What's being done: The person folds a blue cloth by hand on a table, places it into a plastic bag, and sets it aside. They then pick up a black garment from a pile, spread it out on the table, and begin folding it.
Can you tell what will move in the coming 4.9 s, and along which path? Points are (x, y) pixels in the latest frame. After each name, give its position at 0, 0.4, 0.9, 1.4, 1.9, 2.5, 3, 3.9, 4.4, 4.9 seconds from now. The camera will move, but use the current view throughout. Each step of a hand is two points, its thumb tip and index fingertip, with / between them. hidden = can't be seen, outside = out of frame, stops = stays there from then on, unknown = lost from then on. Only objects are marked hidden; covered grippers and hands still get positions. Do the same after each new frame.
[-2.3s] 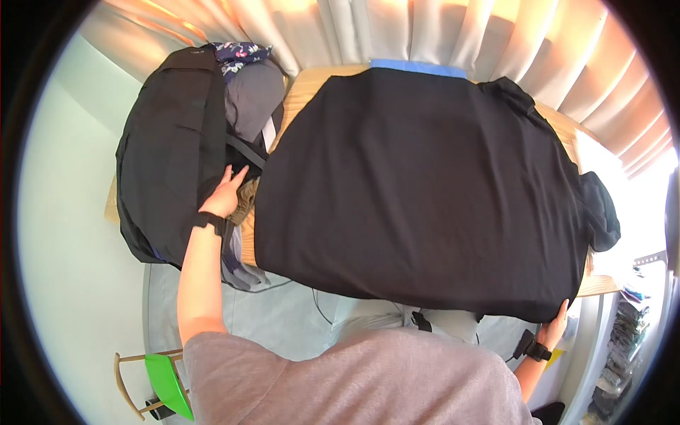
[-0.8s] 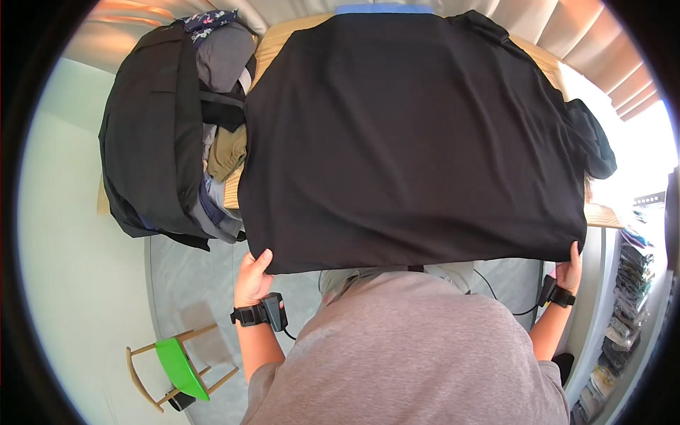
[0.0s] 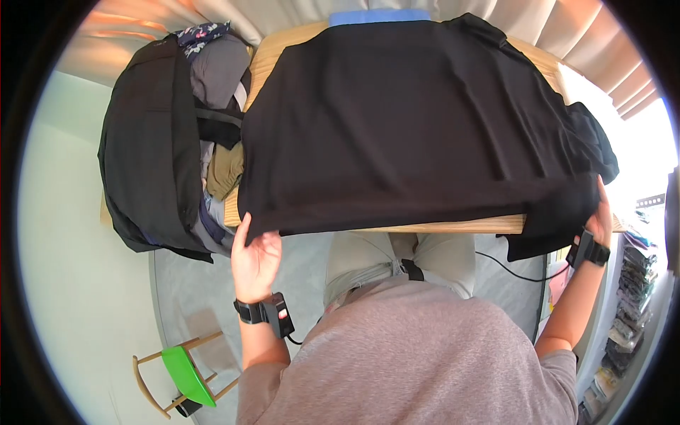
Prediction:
black hooded garment: (409, 127) (412, 117) (446, 129) (474, 117) (440, 115) (406, 118) (445, 124) (521, 134) (525, 142) (515, 137)
left hand: (244, 217)/(258, 209) (257, 176)/(276, 168) (261, 180)/(278, 167) (262, 181)/(277, 169) (257, 190)/(254, 172) (269, 170)/(261, 160) (255, 173)/(245, 167) (495, 77)/(482, 63) (434, 24)/(427, 22) (405, 21)/(405, 19)
right hand: (597, 178)/(585, 175) (569, 161)/(557, 159) (548, 245)/(544, 235) (588, 112)/(577, 98) (587, 178)/(583, 177) (586, 184)/(586, 187) (579, 201)/(581, 202) (588, 214)/(587, 204) (593, 219)/(586, 210) (588, 215)/(586, 210)

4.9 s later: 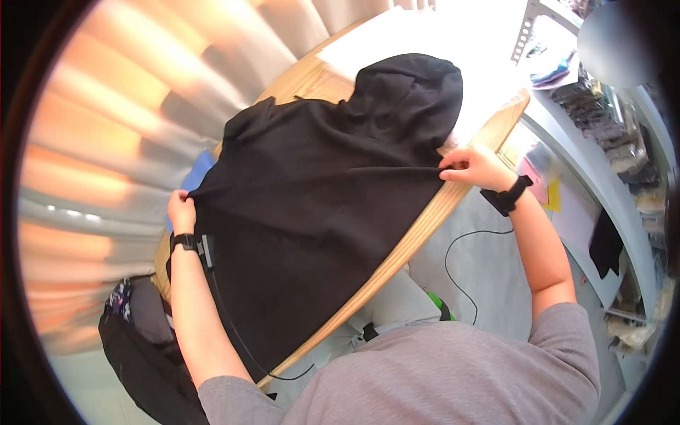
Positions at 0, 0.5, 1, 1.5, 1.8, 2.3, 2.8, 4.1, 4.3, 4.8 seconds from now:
black hooded garment: (308, 207) (293, 218) (288, 235) (279, 258) (276, 255) (270, 264) (274, 259) (291, 235) (293, 231) (242, 286)
left hand: (186, 198)/(185, 195) (172, 226)/(172, 220) (172, 310)/(162, 307) (139, 301)/(136, 292) (217, 382)/(213, 374) (214, 381)/(207, 373) (215, 371)/(211, 359) (269, 249)/(267, 245) (218, 260)/(220, 260) (222, 383)/(208, 370)
right hand: (448, 176)/(445, 168) (447, 173)/(449, 169) (446, 174)/(448, 170) (445, 173)/(447, 170) (445, 171)/(446, 168) (445, 171)/(445, 167) (446, 171)/(446, 166) (451, 170)/(451, 168) (451, 170)/(451, 168) (395, 210)/(377, 193)

